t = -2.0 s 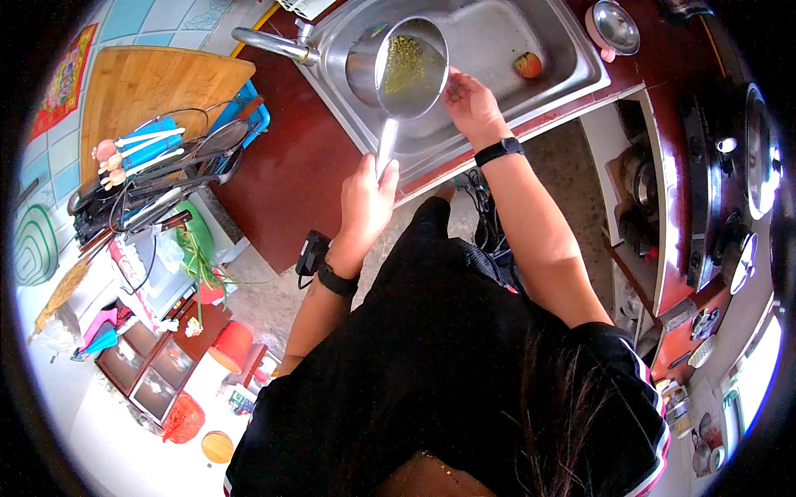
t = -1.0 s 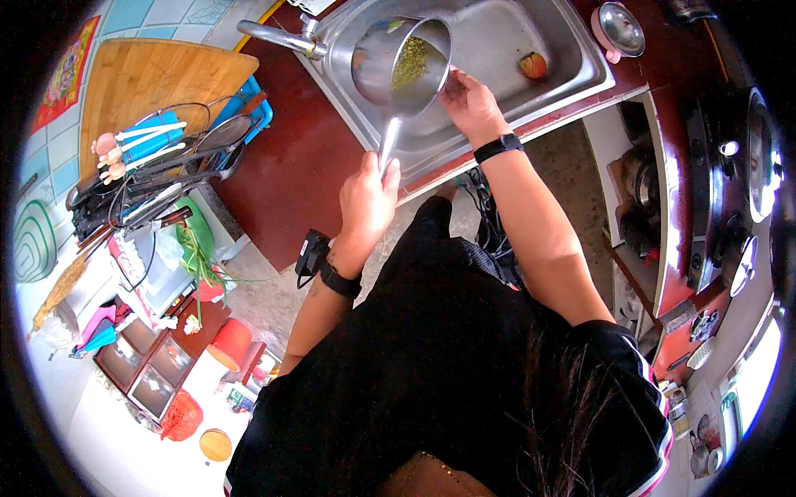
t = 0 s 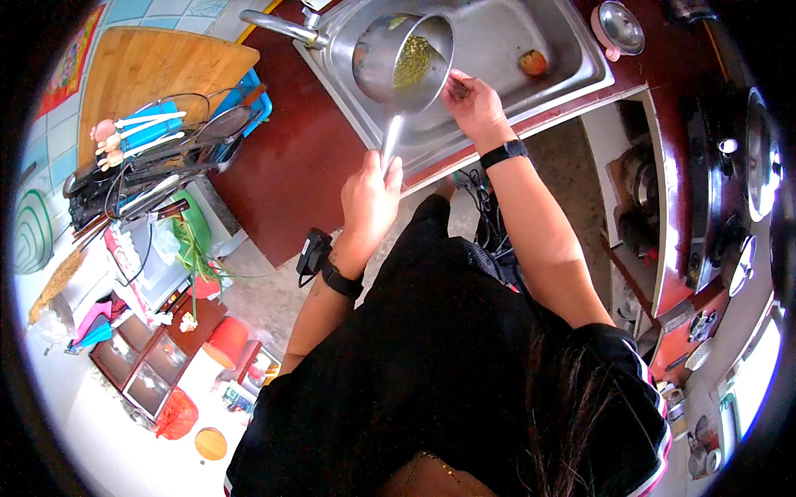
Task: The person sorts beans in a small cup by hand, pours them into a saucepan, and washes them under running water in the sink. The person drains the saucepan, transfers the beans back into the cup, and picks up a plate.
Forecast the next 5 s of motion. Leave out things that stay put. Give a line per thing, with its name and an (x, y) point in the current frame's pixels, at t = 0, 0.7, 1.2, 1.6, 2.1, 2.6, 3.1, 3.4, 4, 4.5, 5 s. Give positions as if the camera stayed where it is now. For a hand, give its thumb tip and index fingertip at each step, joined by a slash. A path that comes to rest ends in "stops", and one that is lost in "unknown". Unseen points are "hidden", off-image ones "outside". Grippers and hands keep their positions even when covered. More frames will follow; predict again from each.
steel saucepan with long handle: (403, 65) (412, 63) (411, 62) (412, 58) (411, 56) (432, 55) (486, 63) (482, 67) (477, 57) (483, 44) (492, 52)
small pink cup with steel lining: (617, 29) (617, 29) (617, 29) (617, 29) (617, 29) (617, 29) (617, 29) (617, 29) (617, 29) (634, 28) (631, 27)
green mung beans: (413, 58) (425, 63) (425, 63) (427, 61) (422, 56) (439, 60) (493, 70) (494, 74) (487, 61) (489, 51) (491, 69)
left hand: (398, 162)/(384, 166) (404, 163)/(389, 167) (402, 161)/(387, 165) (403, 158)/(387, 162) (405, 153)/(390, 158) (421, 145)/(413, 155) (465, 134)/(460, 143) (461, 131)/(458, 141) (471, 133)/(466, 142) (483, 131)/(477, 149) (489, 145)/(479, 162)
right hand: (461, 73)/(454, 72) (457, 72)/(449, 68) (450, 78)/(438, 70) (445, 76)/(440, 68) (460, 77)/(454, 67) (521, 68)/(498, 57) (603, 142)/(598, 135) (543, 117)/(536, 111) (557, 116)/(552, 109) (628, 42)/(611, 49) (622, 59)/(620, 57)

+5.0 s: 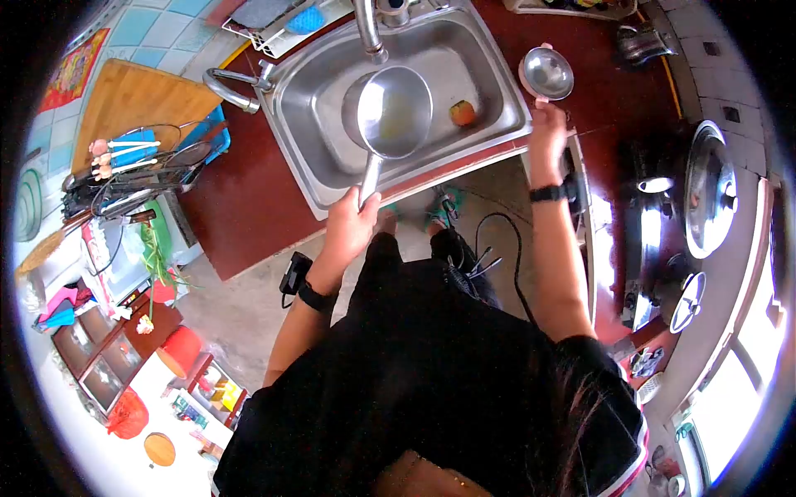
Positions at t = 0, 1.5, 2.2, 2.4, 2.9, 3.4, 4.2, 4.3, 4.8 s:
steel saucepan with long handle: (388, 113) (530, 26) (544, 29) (549, 28) (546, 23) (533, 23) (504, 21) (487, 23) (383, 106)
green mung beans: (396, 125) hidden hidden hidden hidden (548, 76) (546, 72) (546, 73) (537, 74)
left hand: (376, 194)/(369, 208) (527, 87)/(508, 91) (534, 96)/(517, 98) (540, 92)/(522, 95) (538, 89)/(520, 88) (524, 90)/(505, 91) (507, 88)/(488, 95) (492, 92)/(475, 100) (393, 149)/(387, 157)
right hand: (537, 108)/(537, 106) (544, 58)/(541, 54) (525, 51)/(520, 40) (526, 50)/(526, 42) (547, 56)/(543, 52) (552, 59)/(542, 43) (564, 84)/(555, 67) (566, 78)/(564, 62) (542, 92)/(536, 97)

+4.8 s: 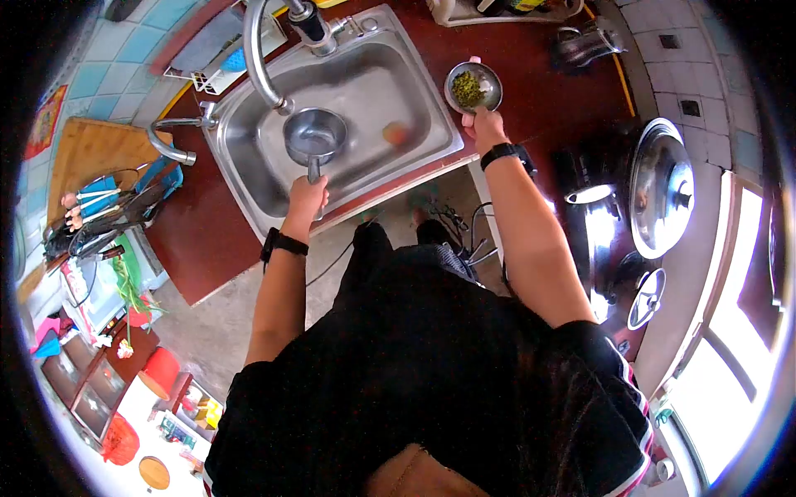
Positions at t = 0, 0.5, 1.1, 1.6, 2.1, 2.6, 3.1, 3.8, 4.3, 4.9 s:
steel saucepan with long handle: (315, 137) (330, 139) (346, 140) stops
small pink cup with steel lining: (473, 88) (452, 115) (483, 273) (510, 363) (521, 383) (546, 384) (574, 385) (566, 406) stops
green mung beans: (466, 88) (441, 119) (477, 278) (509, 370) (521, 389) (546, 388) (575, 391) (566, 411) stops
left hand: (324, 179)/(319, 186) (323, 179)/(324, 193) (482, 288)/(490, 285) (518, 378)/(522, 374) (520, 394)/(523, 393) (557, 393)/(559, 392) (582, 392)/(587, 391) (572, 412)/(576, 411) (571, 423)/(573, 421) (576, 428)/(572, 427)
right hand: (471, 106)/(466, 112) (461, 141)/(451, 140) (497, 303)/(494, 285) (511, 385)/(511, 372) (522, 402)/(523, 391) (546, 401)/(546, 391) (575, 400)/(575, 392) (568, 418)/(568, 411) stops

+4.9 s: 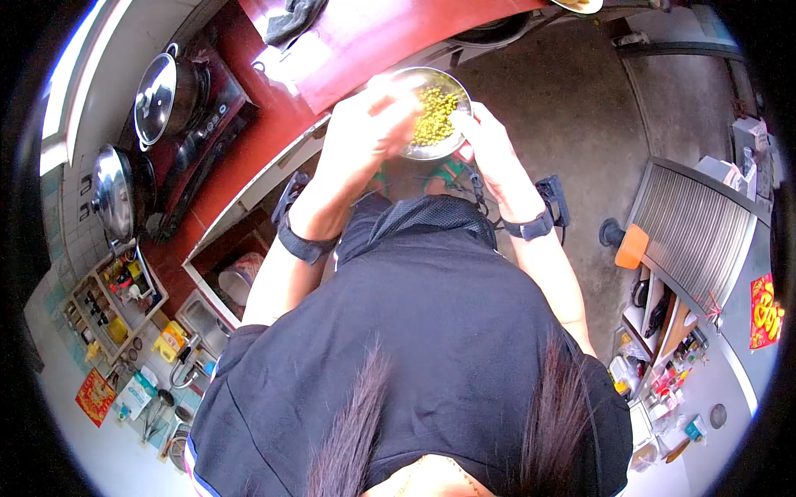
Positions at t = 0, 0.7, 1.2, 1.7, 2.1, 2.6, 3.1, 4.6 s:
small pink cup with steel lining: (425, 113) (423, 104) (439, 103) (448, 113) (610, 140) (691, 167) (728, 137) (743, 99)
green mung beans: (432, 116) (435, 103) (440, 105) (449, 121) (610, 145) (689, 169) (728, 138) (743, 100)
left hand: (411, 101)/(416, 111) (396, 92)/(414, 96) (285, 193)/(296, 185) (266, 223)/(271, 211) (591, 148)/(585, 137) (685, 163)/(677, 155) (731, 138)/(718, 123) (717, 85)/(703, 69)
right hand: (454, 114)/(447, 107) (454, 107)/(450, 101) (466, 99)/(457, 101) (487, 113)/(480, 121) (632, 159)/(620, 146) (688, 201)/(680, 197) (732, 162)/(725, 159) (749, 119)/(745, 120)

